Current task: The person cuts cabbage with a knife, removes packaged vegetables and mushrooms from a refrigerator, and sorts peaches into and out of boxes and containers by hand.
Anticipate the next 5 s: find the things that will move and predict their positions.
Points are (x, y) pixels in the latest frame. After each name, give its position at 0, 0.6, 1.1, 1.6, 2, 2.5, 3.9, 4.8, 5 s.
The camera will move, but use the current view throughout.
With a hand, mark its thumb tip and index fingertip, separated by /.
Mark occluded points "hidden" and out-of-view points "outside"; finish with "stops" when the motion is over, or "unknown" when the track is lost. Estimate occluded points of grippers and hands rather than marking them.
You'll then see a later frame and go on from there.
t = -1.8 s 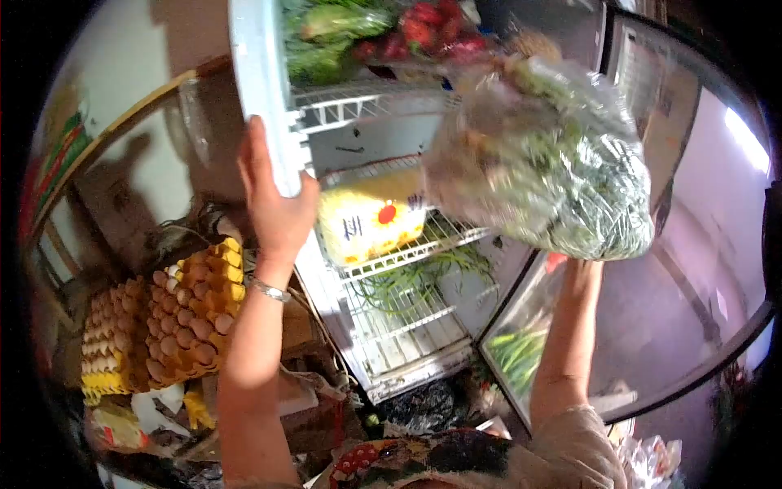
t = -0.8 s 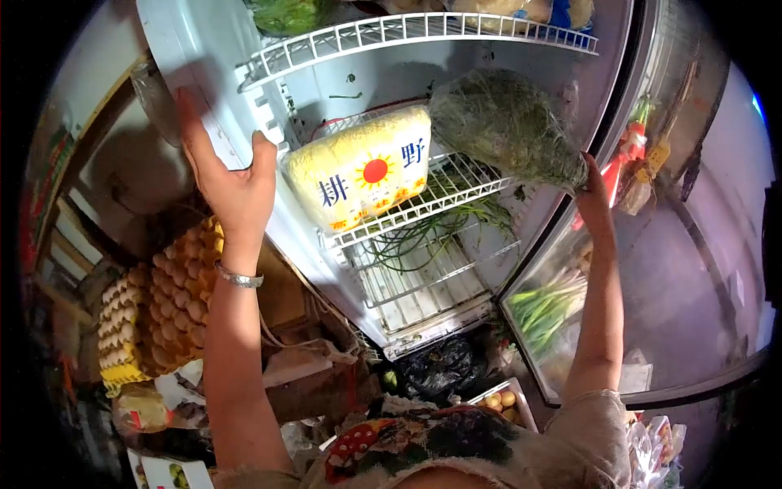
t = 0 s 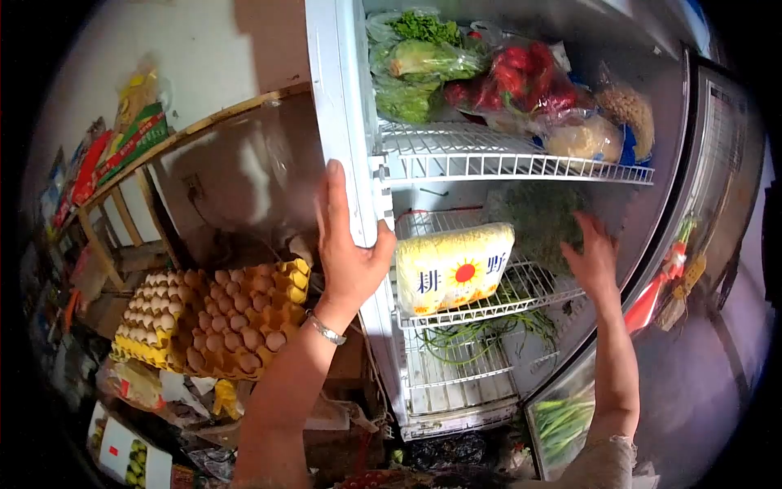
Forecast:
bag of lettuce and green herbs: (422, 64) (411, 60) (413, 66) (418, 58) (432, 67) (452, 81) (548, 348) (513, 331) (513, 331)
left hand: (376, 223)/(334, 162) (376, 225)/(334, 164) (375, 224)/(332, 162) (375, 223)/(333, 161) (377, 223)/(334, 163) (376, 222)/(337, 161) (384, 221)/(359, 175) (376, 223)/(336, 162) (377, 223)/(337, 162)
right hand: (570, 243)/(581, 215) (432, 86)/(417, 37) (440, 91)/(421, 69) (442, 96)/(434, 66) (493, 109)/(495, 4) (509, 95)/(506, 33) (538, 390)/(557, 369) (526, 337)/(515, 312) (549, 209)/(540, 178)

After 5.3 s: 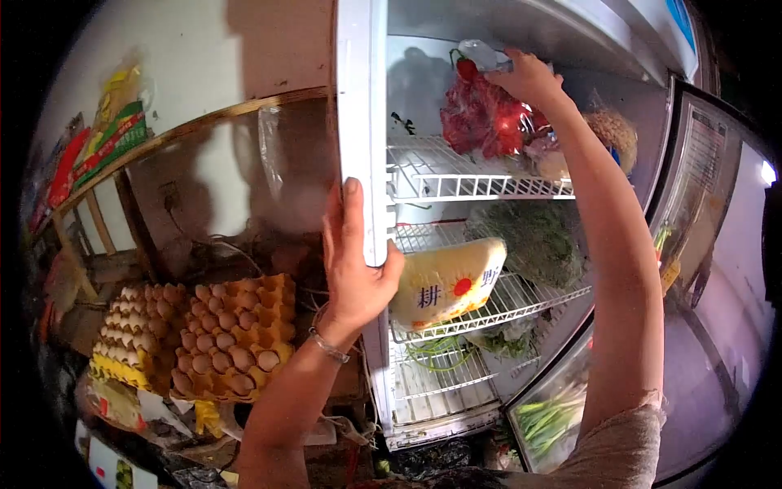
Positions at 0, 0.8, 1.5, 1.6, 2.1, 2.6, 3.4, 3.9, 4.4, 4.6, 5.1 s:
clear bag of red peppers: (491, 112) (468, 99) (541, 97) (563, 133) (575, 413) (573, 290) (540, 281) (558, 283) (540, 283) (552, 293) (542, 288)
left hand: (383, 243)/(349, 180) (379, 243)/(349, 180) (381, 243)/(351, 181) (384, 242)/(355, 183) (389, 243)/(358, 183) (394, 243)/(365, 184) (399, 240)/(360, 182) (399, 242)/(357, 183) (401, 242)/(359, 185) (402, 242)/(359, 185) (393, 240)/(356, 184)
right hand: (491, 75)/(503, 51) (520, 17)/(508, 19) (641, 47)/(615, 36) (659, 73)/(634, 63) (663, 288)/(651, 284) (616, 206)/(609, 203) (567, 207)/(558, 205) (499, 252)/(494, 249) (524, 245)/(530, 212) (575, 268)/(590, 234) (523, 344)/(591, 314)

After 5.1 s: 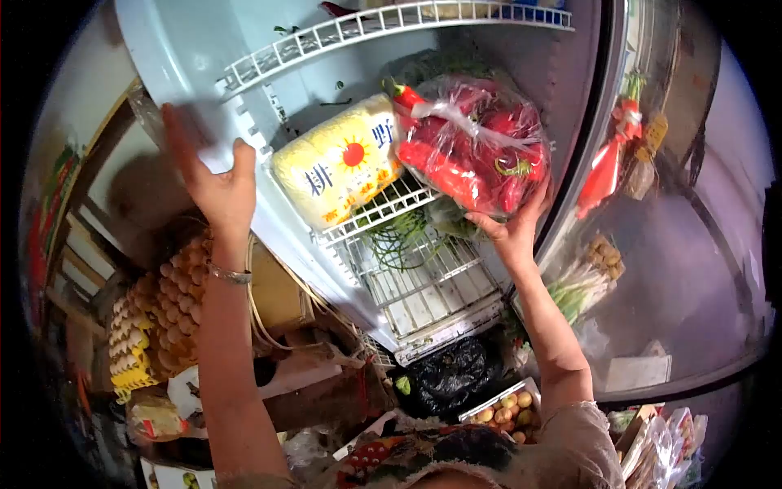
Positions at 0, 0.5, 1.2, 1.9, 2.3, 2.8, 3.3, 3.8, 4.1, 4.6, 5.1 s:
clear bag of red peppers: (472, 144) (457, 114) (411, 100) stops
cabbage pack with blue lettering: hidden (381, 2) (381, 2) (381, 2) (381, 2) (376, 1) (382, 4) outside outside outside (486, 122)
right hand: (469, 218)/(551, 169) (485, 150)/(515, 101) (358, 162)/(348, 90) (325, 121)/(339, 75) (337, 4)/outside (381, 16)/outside outside (362, 5)/outside outside outside (593, 80)/(566, 75)

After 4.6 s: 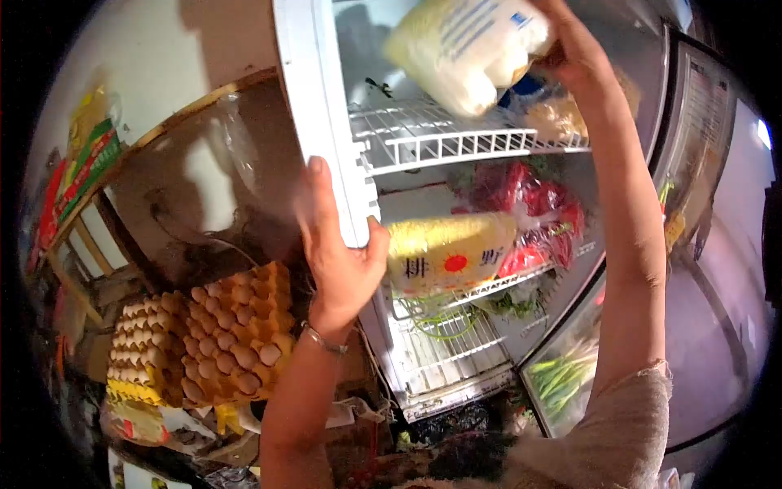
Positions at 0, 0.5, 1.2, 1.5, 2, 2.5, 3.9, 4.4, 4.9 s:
cabbage pack with blue lettering: (467, 46) (568, 239) (591, 254) (557, 242) (557, 220) (547, 233) (543, 228) stops
bag of king oyster mushrooms with blue band: (504, 31) (504, 31) (504, 31) (504, 31) (504, 31) (504, 31) (504, 31) (504, 31) (474, 73)
left hand: (363, 221)/(316, 159) (372, 219)/(325, 161) (378, 219)/(320, 162) (383, 220)/(320, 165) (378, 218)/(319, 165) (377, 218)/(319, 165) (364, 223)/(315, 160) stops
right hand: outside/(515, 3) (652, 221)/(633, 213) (559, 295)/(615, 277) (517, 291)/(557, 261) (520, 245)/(566, 218) (535, 266)/(575, 231) (432, 271)/(456, 228) (465, 213)/(476, 176) (491, 94)/(471, 51)

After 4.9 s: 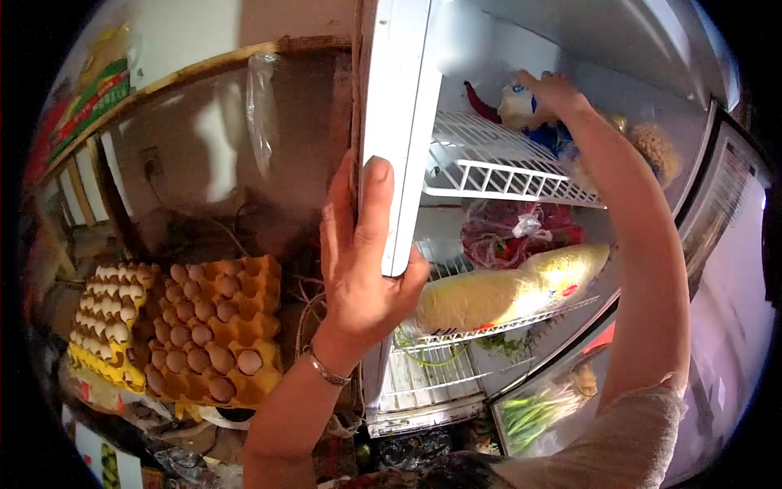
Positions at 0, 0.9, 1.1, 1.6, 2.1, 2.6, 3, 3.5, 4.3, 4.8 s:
bag of king oyster mushrooms with blue band: (520, 103) (489, 63) (478, 89) stops
blue and clear bag of white long-stem mushrooms: hidden hidden hidden (541, 125) (540, 120) (531, 71) (527, 127) (554, 110) (553, 119) (553, 119)
blue and clear bag of enoki mushrooms: (582, 169) (582, 169) (582, 169) (582, 169) (582, 169) (582, 169) (582, 169) (582, 169) (605, 162) (607, 99)
right hand: (537, 129)/(525, 80) (507, 91)/(497, 58) (482, 140)/(463, 86) (516, 88)/(517, 86) (537, 133)/(537, 112) (549, 67)/(559, 71) (552, 138)/(549, 121) (579, 150)/(587, 136) (628, 172)/(616, 133) (623, 95)/(619, 94)

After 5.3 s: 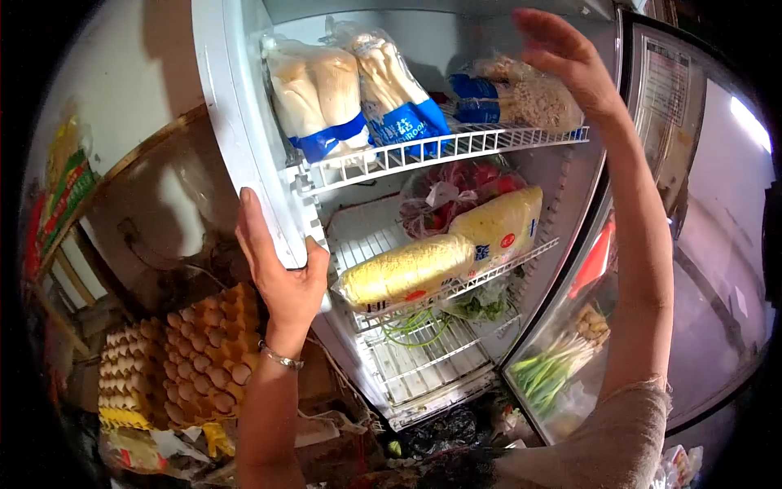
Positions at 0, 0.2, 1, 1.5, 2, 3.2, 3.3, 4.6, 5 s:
blue and clear bag of enoki mushrooms: (523, 103) (515, 101) (492, 65) (436, 83) (429, 77) stops
cabbage pack with red printed text: hidden hidden hidden (532, 74) (532, 74) (483, 68) (482, 69) (556, 161) (536, 382)
left hand: (303, 244)/(248, 189) (302, 242)/(248, 189) (303, 243)/(248, 190) (305, 241)/(248, 189) (305, 241)/(249, 189) (299, 242)/(238, 205) (300, 244)/(237, 205) (307, 240)/(251, 190) (331, 254)/(257, 203)
right hand: (521, 68)/(509, 24) (541, 110)/(539, 64) (505, 4)/(474, 14) (447, 124)/(444, 47) (430, 68)/(439, 42) (494, 74)/(498, 64) (492, 76)/(494, 67) (643, 182)/(607, 155) (611, 388)/(582, 365)

